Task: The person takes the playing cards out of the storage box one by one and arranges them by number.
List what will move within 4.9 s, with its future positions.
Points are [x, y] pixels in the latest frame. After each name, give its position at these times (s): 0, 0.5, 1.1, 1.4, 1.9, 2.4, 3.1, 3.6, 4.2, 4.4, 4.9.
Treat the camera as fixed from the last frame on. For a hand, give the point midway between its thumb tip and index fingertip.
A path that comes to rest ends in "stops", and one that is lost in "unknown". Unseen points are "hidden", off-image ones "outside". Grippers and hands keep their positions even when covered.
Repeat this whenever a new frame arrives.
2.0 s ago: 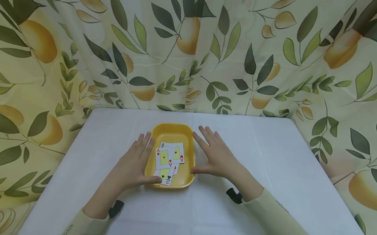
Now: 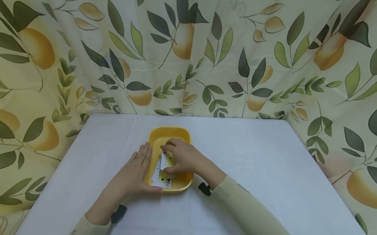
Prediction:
ace of diamonds card: [168, 160] [169, 157] [185, 143] [194, 138] [202, 133] [202, 135] stops
right hand: [169, 159] [171, 159] [187, 145] [195, 140] [204, 136] [203, 138] [202, 140] [200, 132] [177, 154] [173, 160] [173, 162]

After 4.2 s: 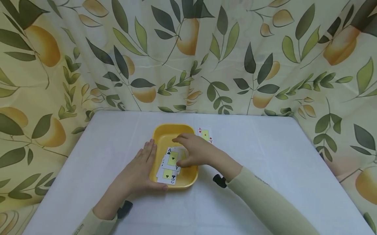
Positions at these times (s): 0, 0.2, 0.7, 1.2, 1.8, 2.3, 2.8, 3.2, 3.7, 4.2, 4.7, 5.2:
ace of clubs card: [173, 159] [173, 159] [173, 160] [171, 159] [175, 151] [189, 139] [203, 133] [216, 132] [221, 133] stops
right hand: [182, 152] [178, 157] [177, 159] [176, 158] [178, 153] [193, 140] [207, 134] [219, 131] [225, 133] [225, 135] [218, 133] [191, 149]

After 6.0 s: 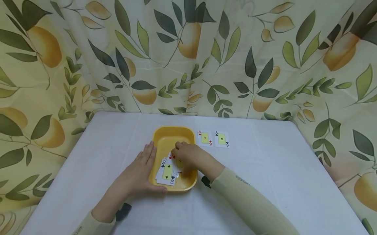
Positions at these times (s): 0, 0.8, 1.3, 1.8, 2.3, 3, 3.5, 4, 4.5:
ace of hearts card: [178, 162] [176, 157] [178, 154] [191, 145] [203, 142] [218, 139] [229, 137] [237, 138] [238, 140]
right hand: [184, 164] [181, 160] [181, 155] [193, 145] [207, 142] [222, 140] [234, 138] [240, 138] [243, 140]

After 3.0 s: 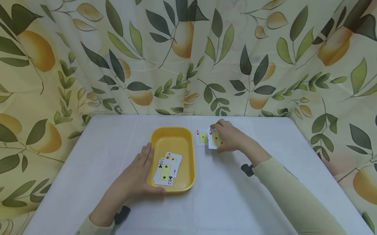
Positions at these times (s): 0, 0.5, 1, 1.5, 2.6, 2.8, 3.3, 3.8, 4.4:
ace of hearts card: [216, 138] [227, 136] [234, 136] [236, 138] stops
right hand: [219, 138] [231, 136] [238, 136] [241, 138] [220, 140] [208, 143] [184, 157] [171, 170] [170, 174]

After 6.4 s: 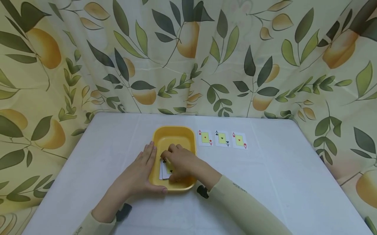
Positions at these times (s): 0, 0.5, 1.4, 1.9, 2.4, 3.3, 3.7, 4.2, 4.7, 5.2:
two of clubs card: [169, 166] [174, 160] [197, 151] [207, 151] [212, 154] [207, 158] stops
right hand: [172, 168] [176, 162] [199, 151] [209, 151] [213, 155] [209, 159] [208, 159] [208, 156] [197, 149] [182, 159]

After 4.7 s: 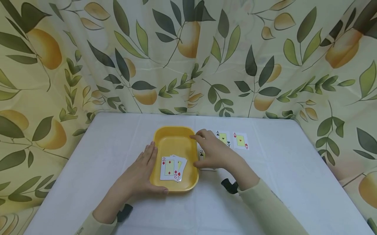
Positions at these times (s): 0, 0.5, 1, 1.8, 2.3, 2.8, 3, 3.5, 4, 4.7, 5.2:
two of diamonds card: [169, 168] [169, 168] [169, 168] [168, 170] [169, 168] [174, 158] [177, 155] [186, 152] [196, 152] [215, 153] [222, 155]
right hand: [198, 150] [183, 159] [174, 167] [173, 172] [173, 169] [176, 159] [180, 155] [189, 152] [200, 152] [218, 154] [225, 155]

